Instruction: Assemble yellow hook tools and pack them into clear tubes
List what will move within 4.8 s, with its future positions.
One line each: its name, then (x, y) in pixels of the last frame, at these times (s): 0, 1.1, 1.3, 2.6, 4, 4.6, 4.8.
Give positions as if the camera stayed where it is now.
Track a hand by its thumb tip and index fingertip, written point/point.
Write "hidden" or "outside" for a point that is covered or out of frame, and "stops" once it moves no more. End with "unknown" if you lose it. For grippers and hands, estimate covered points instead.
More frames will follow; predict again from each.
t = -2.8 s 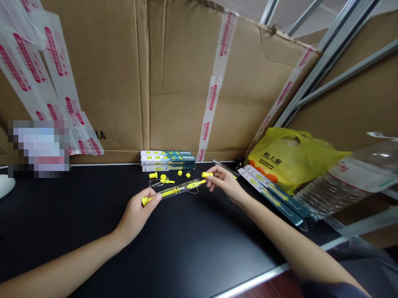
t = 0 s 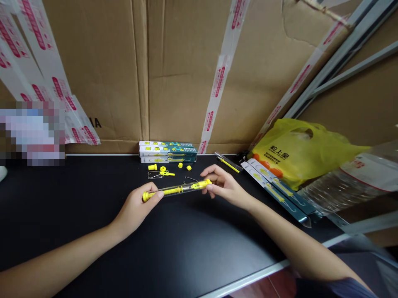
small yellow cap: (189, 168) (189, 168) (189, 168) (189, 168) (189, 168) (214, 174) (213, 178)
left hand: (162, 191)/(152, 202) (161, 190)/(153, 200) (162, 190)/(155, 200) (164, 192)/(159, 194) (164, 193)/(158, 196) (160, 188)/(154, 195) (159, 188)/(154, 194)
right hand: (205, 186)/(203, 177) (208, 184)/(208, 180) (207, 184)/(207, 179) (206, 183)/(203, 180) (189, 172)/(189, 168) (214, 176)/(216, 173) (213, 180)/(215, 176)

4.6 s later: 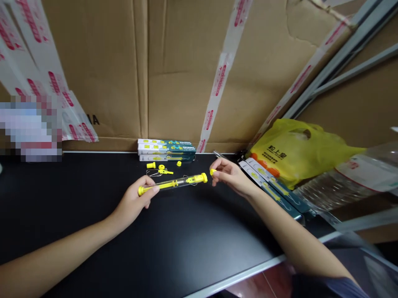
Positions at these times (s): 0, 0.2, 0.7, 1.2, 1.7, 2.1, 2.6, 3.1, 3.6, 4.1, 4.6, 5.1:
yellow flanged sleeve: (201, 178) (202, 179) (203, 181) (203, 182) (202, 184) (202, 183) (202, 185) (202, 186) (202, 186) (202, 185) (202, 185) (203, 188)
small yellow cap: (213, 172) (212, 176) (210, 181) (209, 181) (208, 184) (209, 181) (208, 185) (208, 186) (209, 185) (208, 184) (207, 185) (209, 188)
right hand: (213, 174)/(215, 171) (212, 179)/(213, 174) (209, 184)/(210, 180) (208, 182)/(209, 180) (206, 179)/(208, 178) (207, 185)/(209, 179) (206, 178)/(209, 186) (204, 178)/(207, 178) (207, 178)/(207, 181) (207, 184)/(206, 179) (207, 179)/(204, 179) (206, 180)/(206, 178)

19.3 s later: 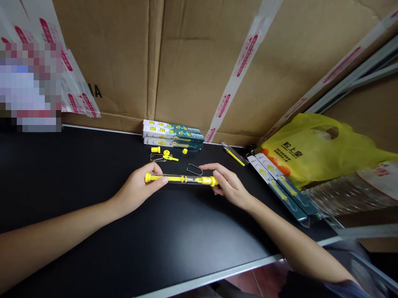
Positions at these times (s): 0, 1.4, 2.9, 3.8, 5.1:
right hand: (214, 171)/(201, 169) (210, 180)/(207, 169) (212, 180)/(213, 176) (210, 177)/(209, 173) (215, 177)/(217, 171)

